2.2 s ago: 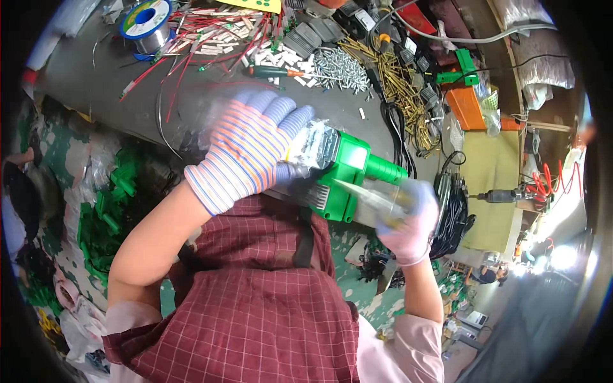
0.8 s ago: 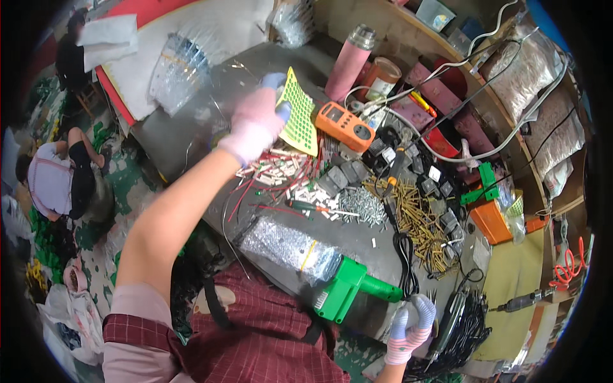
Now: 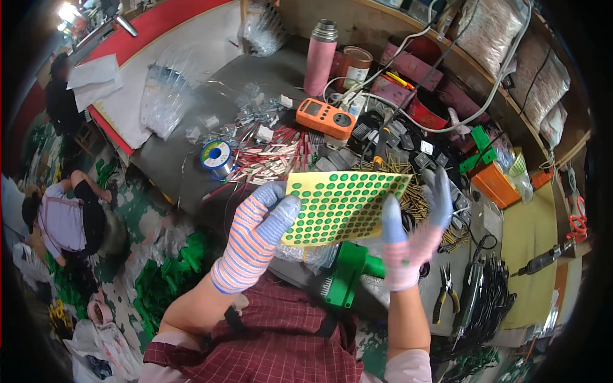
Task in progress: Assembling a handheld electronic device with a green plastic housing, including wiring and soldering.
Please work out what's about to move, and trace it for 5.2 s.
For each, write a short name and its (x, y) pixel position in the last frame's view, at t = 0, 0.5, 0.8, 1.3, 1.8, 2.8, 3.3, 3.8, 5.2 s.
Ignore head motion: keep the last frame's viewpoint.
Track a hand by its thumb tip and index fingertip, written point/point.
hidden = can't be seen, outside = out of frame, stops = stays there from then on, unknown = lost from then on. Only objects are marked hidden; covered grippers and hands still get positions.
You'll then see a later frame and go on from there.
assembled green welding tool with bubble-wrapped plate and cord: (343, 265) (343, 265) (343, 265) (343, 265) (333, 260) (399, 280) (360, 261) (314, 272) (103, 295)
yellow sheet of green round stickers: (340, 206) (350, 224) (340, 222) (265, 162) (269, 172) stops
left hand: (298, 205)/(308, 199) (324, 230)/(332, 208) (320, 229)/(329, 212) (262, 153)/(225, 117) (328, 246)/(329, 223) (314, 230)/(308, 178) (292, 252)/(290, 234) (414, 273)/(410, 257) (70, 282)/(69, 285)
right hand: (392, 199)/(439, 170) (342, 225)/(356, 205) (344, 230)/(349, 214) (364, 286)/(371, 280) (345, 328)/(344, 306) (399, 266)/(407, 249) (378, 275)/(399, 254) (404, 288)/(415, 282) (433, 270)/(433, 268)

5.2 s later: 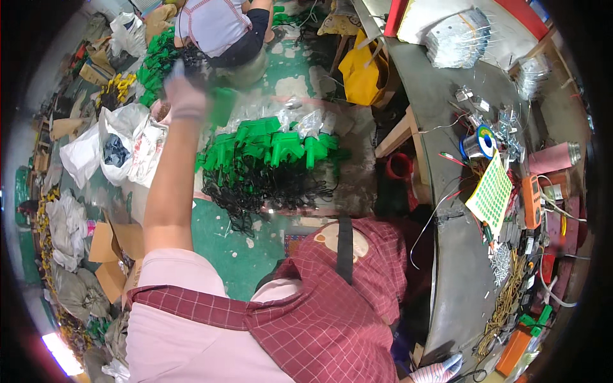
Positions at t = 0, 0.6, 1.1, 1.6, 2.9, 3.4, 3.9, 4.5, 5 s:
assembled green welding tool with bubble-wrapped plate and cord: (218, 105) (226, 151) hidden hidden hidden hidden hidden hidden hidden
black ring spacer: hidden hidden hidden hidden (514, 314) (489, 345) (439, 338) (445, 318) (447, 310)
left hand: (191, 64)/(186, 66) (206, 180)/(214, 186) (344, 86)/(335, 68) (465, 37)/(458, 18) (434, 332)/(452, 320) (438, 325)/(444, 321) (446, 328)/(454, 329) (443, 320)/(468, 316) (437, 314)/(471, 306)
right hand: (460, 358)/(458, 356) (456, 358)/(456, 356) (442, 355)/(443, 355) (440, 355)/(444, 353) (510, 312)/(514, 315) (492, 353)/(494, 352) (434, 350)/(437, 351) (437, 329)/(447, 332) (439, 323)/(453, 320)

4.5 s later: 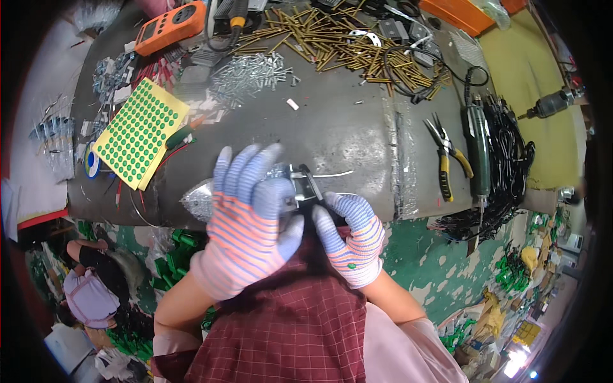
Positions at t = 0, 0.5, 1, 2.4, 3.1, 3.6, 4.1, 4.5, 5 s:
black ring spacer: (311, 187) (295, 189) (286, 203) (283, 195) (284, 192) stops
green plastic housing half with two screw holes: outside outside outside outside (214, 168) (167, 200) (154, 176) (217, 128) (275, 146)
green plastic housing half: hidden hidden hidden outside (243, 176) (363, 59) (420, 41) stops
long brass screws: hidden hidden hidden hidden hidden hidden hidden (352, 57) (345, 110)
left hand: (292, 219)/(288, 181) (289, 215)/(286, 158) (296, 222)/(283, 168) (289, 221)/(278, 165) (284, 233)/(276, 194) (243, 280)/(194, 179) (128, 194)/(148, 161) (198, 188)/(186, 146) (241, 187)/(223, 159)
right hand: (316, 214)/(325, 199) (303, 216)/(304, 190) (299, 224)/(294, 197) outside (344, 334)/(353, 136) (384, 161)/(417, 25) (364, 46)/(364, 32) (345, 74)/(348, 64) (338, 121)/(343, 95)

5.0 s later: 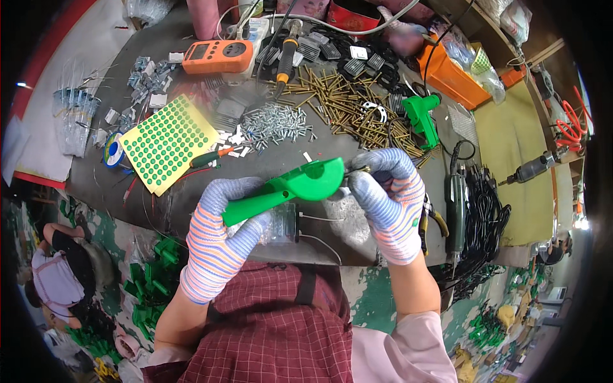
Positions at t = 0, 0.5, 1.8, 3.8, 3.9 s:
bubble-wrapped heating plate with white wires: (273, 225) (273, 225) (273, 225) (239, 221) (239, 221)
green plastic housing half with two screw holes: (292, 189) (305, 197) (298, 182) (323, 210) (323, 210)
long brass screws: (358, 172) hidden (321, 207) hidden hidden
left hand: (261, 215)/(252, 189) (263, 233)/(257, 209) (286, 231)/(273, 213) (301, 251)/(298, 200) (302, 251)/(299, 201)
right hand: (352, 180)/(359, 161) (334, 206)/(336, 185) (307, 213)/(313, 199) (310, 254)/(343, 209) (307, 256)/(345, 209)

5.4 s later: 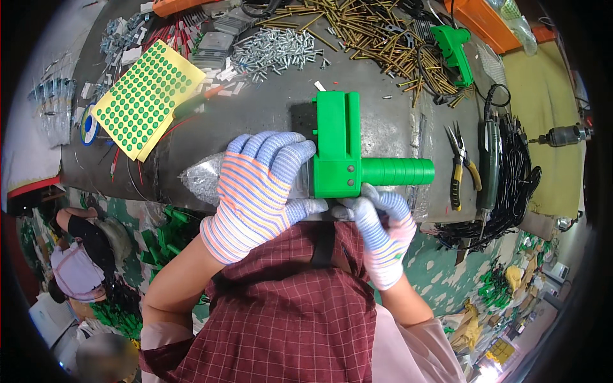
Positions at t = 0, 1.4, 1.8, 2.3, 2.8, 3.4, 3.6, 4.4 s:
bubble-wrapped heating plate with white wires: (235, 178) (232, 178) (231, 178) (233, 178) (231, 180) (249, 190) stops
black ring spacer: (310, 177) (300, 178) (298, 177) (304, 180) (301, 180) (297, 183) (297, 184) (300, 188)
green plastic housing half with two screw holes: (345, 158) (330, 156) (325, 155) (335, 158) (333, 158) (329, 158) (328, 159) (334, 161)
dark green electric screwdriver: (489, 165) (454, 195) (449, 187) (448, 184) (453, 185) (458, 160) (455, 159) (447, 150)
left hand: (321, 207)/(310, 147) (308, 200)/(310, 148) (303, 201)/(307, 144) (310, 205)/(304, 150) (312, 207)/(300, 149) (299, 161)/(295, 97) (297, 169)/(294, 98) (294, 166)/(309, 100)
right hand: (354, 209)/(359, 191) (505, 186)/(492, 171) (502, 182)/(484, 162) (501, 179)/(483, 153) (507, 181)/(492, 152) (510, 155)/(490, 147) (507, 151)/(488, 145) (488, 133)/(475, 127)

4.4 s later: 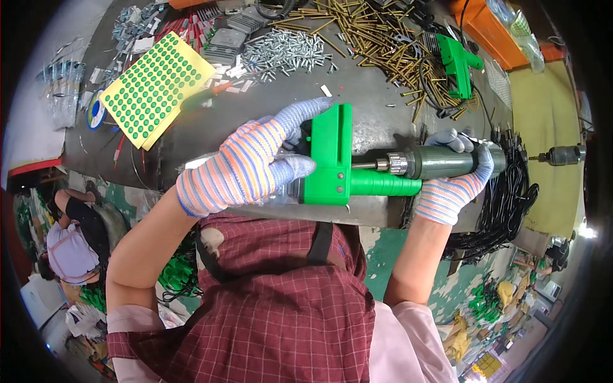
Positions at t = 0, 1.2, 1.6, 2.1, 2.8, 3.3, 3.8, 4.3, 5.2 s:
bubble-wrapped heating plate with white wires: (249, 187) (232, 155) (218, 156) (230, 157) (195, 158) (231, 158) (232, 155) (233, 154) (201, 159)
black ring spacer: (301, 189) (290, 156) hidden hidden hidden (296, 150) (300, 146) hidden hidden
green plastic housing half with two screw holes: (335, 165) (324, 166) (314, 183) (337, 164) (276, 215) (303, 169) (299, 169) (301, 161) (326, 151)
dark green electric screwdriver: (445, 162) (486, 170) stops
gray ribbed vent insert: hidden hidden hidden hidden (308, 152) (320, 205) (323, 206) (319, 207) hidden
left hand: (297, 167)/(316, 104) (272, 175)/(272, 141) (304, 188)/(300, 175) (319, 172)/(305, 160) (282, 173)/(292, 138) (267, 169)/(254, 135) (274, 174)/(262, 136) (274, 179)/(264, 145) (459, 211)/(463, 175)
right hand: (486, 148)/(474, 141) (387, 150)/(395, 132) (341, 150)/(343, 135) outside (317, 197)/(321, 131) (322, 233)/(330, 189) (326, 223)/(325, 196) (321, 230)/(320, 197) (226, 177)/(234, 117)

